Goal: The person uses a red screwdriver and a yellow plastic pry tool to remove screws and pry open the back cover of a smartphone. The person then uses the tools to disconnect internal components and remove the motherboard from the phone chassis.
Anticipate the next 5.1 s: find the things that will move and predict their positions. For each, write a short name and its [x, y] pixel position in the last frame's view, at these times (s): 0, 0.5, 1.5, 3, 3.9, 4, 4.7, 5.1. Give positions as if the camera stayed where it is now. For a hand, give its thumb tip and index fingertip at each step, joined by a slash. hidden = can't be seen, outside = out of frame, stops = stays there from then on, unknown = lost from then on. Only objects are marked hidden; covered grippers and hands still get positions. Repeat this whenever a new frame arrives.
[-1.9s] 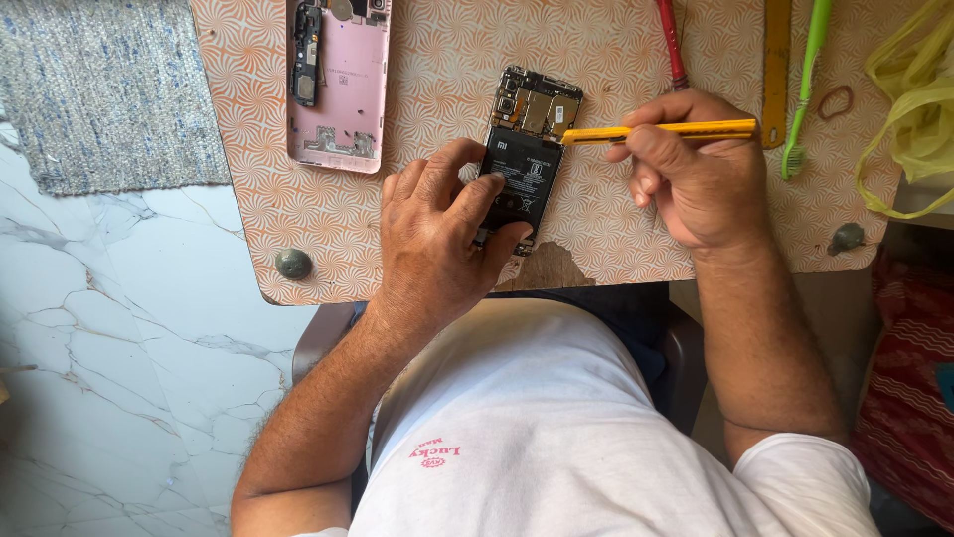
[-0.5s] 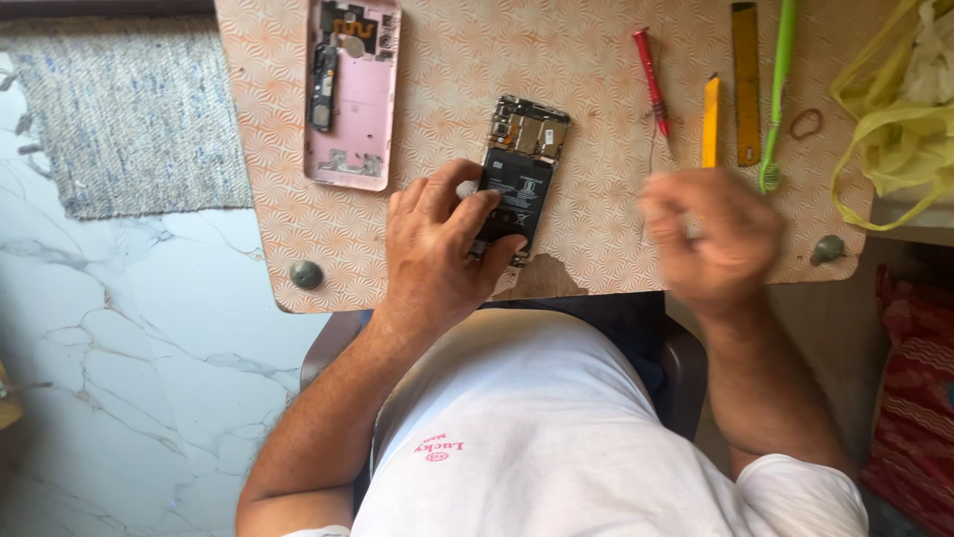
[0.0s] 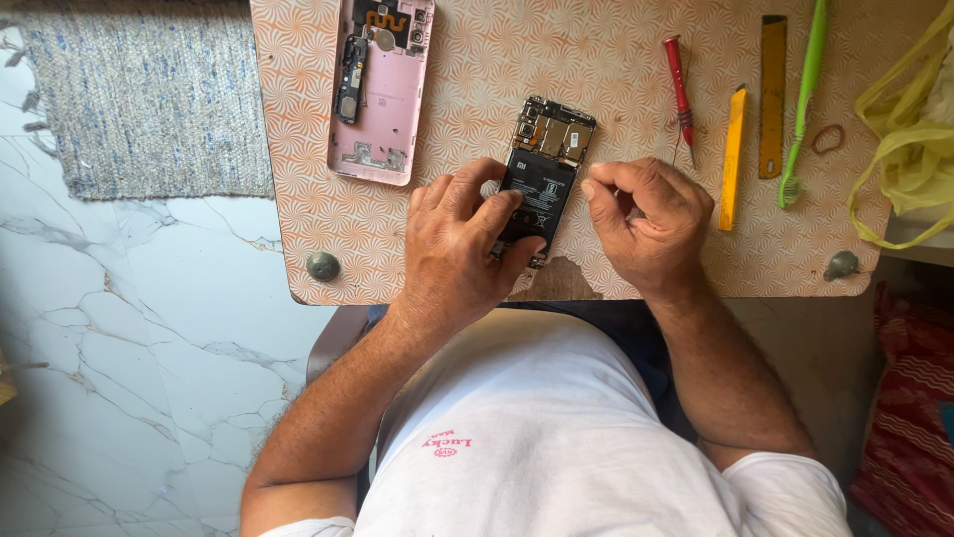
opened smartphone with exposed battery: [541, 179] [542, 180] [558, 183] [562, 187] [562, 191] [561, 190] [569, 193] [571, 195]
left hand: [537, 245]/[518, 197] [536, 246]/[518, 193] [554, 230]/[533, 150] [561, 233]/[538, 158] [558, 237]/[532, 168] [557, 235]/[530, 167] [561, 243]/[534, 176] [561, 245]/[539, 183]
right hand: [587, 177]/[600, 168] [590, 180]/[603, 172] [595, 183]/[607, 171] [599, 187]/[610, 176] [602, 189]/[613, 177] [604, 185]/[614, 182] [610, 187]/[622, 176] [609, 188]/[622, 178]

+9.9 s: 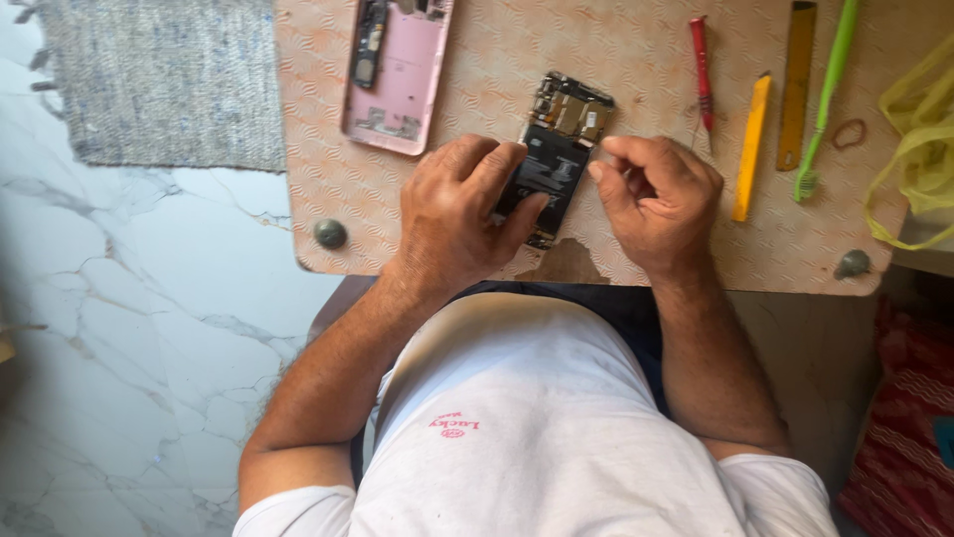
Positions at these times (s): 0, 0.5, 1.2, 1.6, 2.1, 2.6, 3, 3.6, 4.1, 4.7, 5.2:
opened smartphone with exposed battery: [556, 158] [553, 156] [555, 158] [557, 164] [627, 128] [617, 139] [615, 160] [563, 158] [563, 158] [554, 183] [556, 195]
left hand: [537, 199]/[518, 152] [500, 197]/[485, 198] [488, 197]/[477, 198] [486, 194]/[473, 197] [490, 194]/[477, 197] [495, 190]/[486, 187] [495, 186]/[484, 186] [497, 189]/[485, 185] [499, 191]/[486, 189] [503, 214]/[490, 208] [506, 221]/[492, 217]
right hand: [595, 160]/[612, 141] [553, 211]/[568, 169] [542, 216]/[573, 118] [566, 215]/[577, 113] [659, 158]/[653, 92] [654, 176]/[643, 109] [654, 196]/[660, 120] [547, 217]/[582, 136] [538, 205]/[600, 137] [527, 261]/[583, 203] [533, 265]/[582, 219]

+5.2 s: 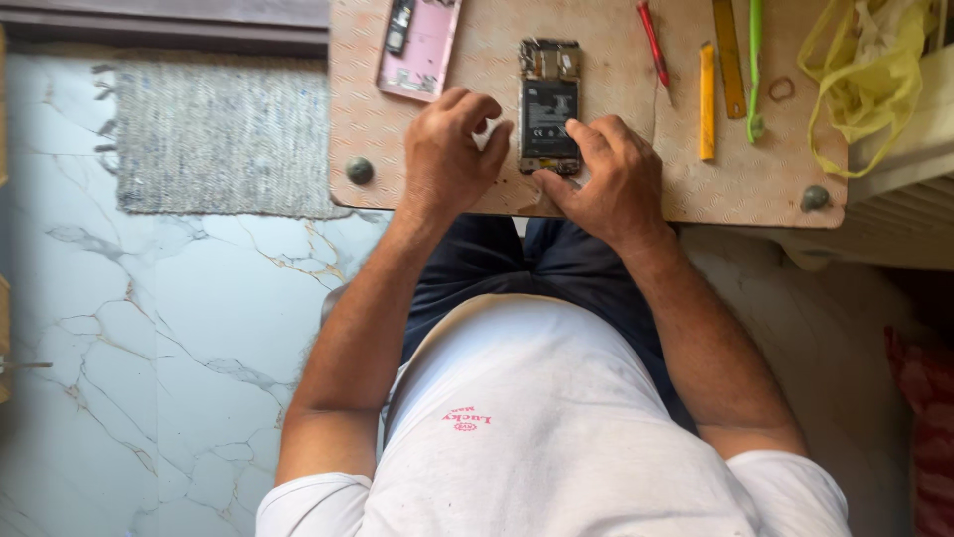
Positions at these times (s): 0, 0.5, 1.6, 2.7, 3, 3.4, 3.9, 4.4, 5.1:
opened smartphone with exposed battery: [550, 107] [547, 94] outside outside outside outside outside outside outside
red screwdriver: [656, 51] [656, 51] [656, 51] [656, 51] [656, 51] [656, 51] [656, 51] [677, 19] [663, 57]
left hand: [509, 124]/[497, 120] [510, 118]/[499, 111] [529, 108]/[513, 124] [540, 97]/[531, 77] [553, 91]/[552, 67] [546, 78]/[544, 52] [576, 33]/[571, 14] [588, 36]/[577, 24] [595, 80]/[584, 9]
right hand: [535, 178]/[574, 127] [529, 176]/[567, 117] [744, 14]/outside [693, 26]/outside [699, 33]/[735, 2] [682, 37]/[712, 10] [666, 15]/outside outside [660, 38]/outside

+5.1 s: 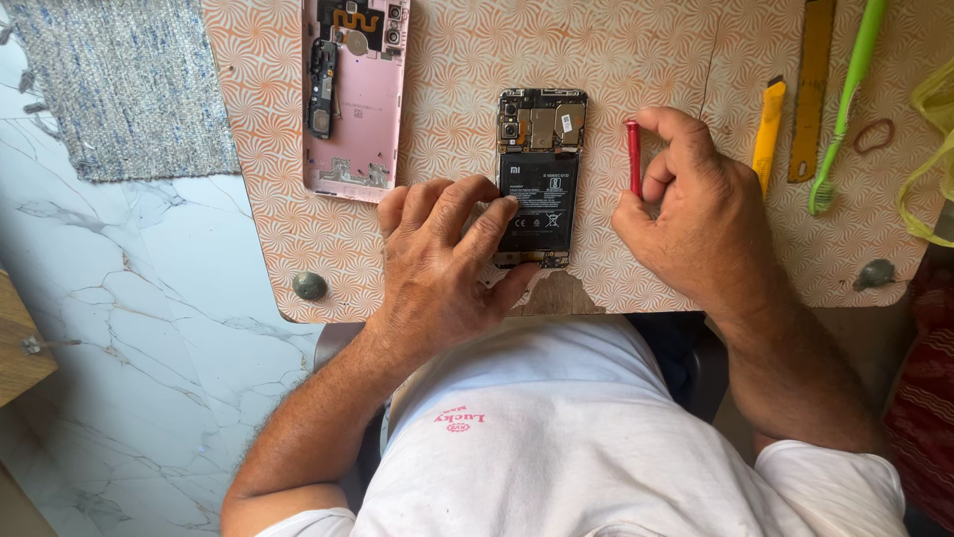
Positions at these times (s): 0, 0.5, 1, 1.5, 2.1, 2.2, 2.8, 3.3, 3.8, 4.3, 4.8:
opened smartphone with exposed battery: [538, 178] [546, 177] [549, 175] [554, 171] [555, 169] [556, 169] [558, 169] [558, 169] [554, 174] [546, 177] [536, 178]
red screwdriver: [635, 167] [669, 171] [706, 172] [629, 192] [629, 178] [624, 167] [620, 166] [692, 151] [617, 218] [586, 204] [575, 209]
left hand: [530, 274]/[511, 201] [531, 269]/[515, 200] [524, 255]/[514, 205] [531, 258]/[518, 205] [536, 257]/[520, 202] [533, 255]/[520, 202] [535, 260]/[522, 202] [534, 257]/[521, 203] [541, 315]/[483, 193] [501, 266]/[471, 183] [499, 257]/[450, 181]
right hand: [622, 190]/[646, 115] [661, 188]/[686, 98] [688, 182]/[705, 150] [608, 194]/[639, 175] [609, 184]/[645, 160] [604, 177]/[638, 152] [603, 176]/[636, 152] [681, 161]/[702, 133] [567, 243]/[602, 156] [549, 238]/[582, 154] [540, 239]/[576, 162]

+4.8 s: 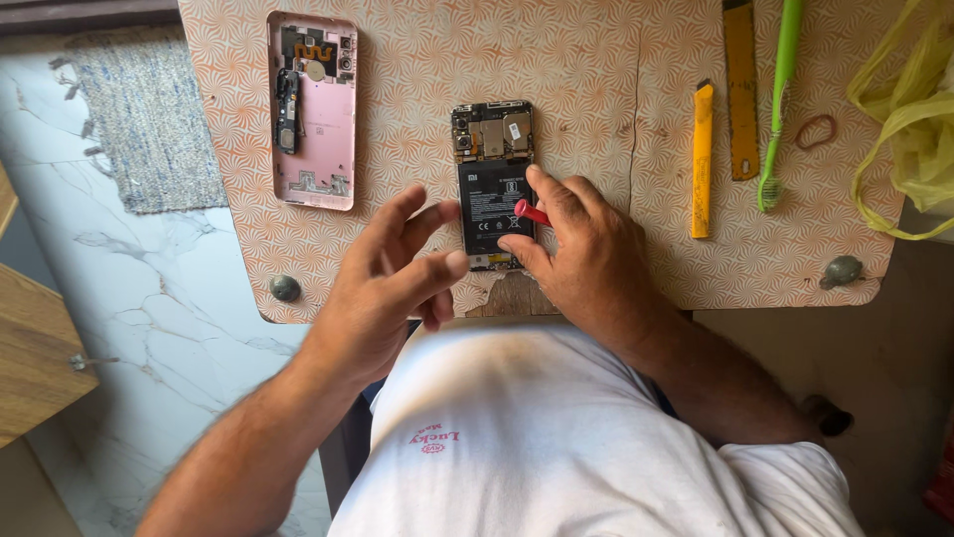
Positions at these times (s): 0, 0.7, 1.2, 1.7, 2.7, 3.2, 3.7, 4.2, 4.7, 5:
opened smartphone with exposed battery: [495, 186] [492, 188] [482, 187] [477, 177] [514, 212] stops
yellow utility knife: [702, 160] [702, 160] [702, 160] [702, 160] [699, 162] [639, 184] [628, 197] [626, 207] [586, 210] [675, 194]
red screwdriver: [535, 215] [536, 222] [524, 210] [586, 188] [494, 184] stops
left hand: [451, 258]/[419, 193] [471, 252]/[432, 196] [491, 214]/[451, 199] [468, 202]/[445, 177] [492, 243]/[508, 183] stops
right hand: [506, 246]/[534, 171] [509, 243]/[536, 180] [513, 236]/[532, 185] [580, 199]/[605, 171] [678, 168]/[658, 143] [643, 195]/[631, 160] [630, 206]/[616, 203] [640, 202]/[609, 194] [588, 202]/[576, 179] [693, 177]/[688, 129]

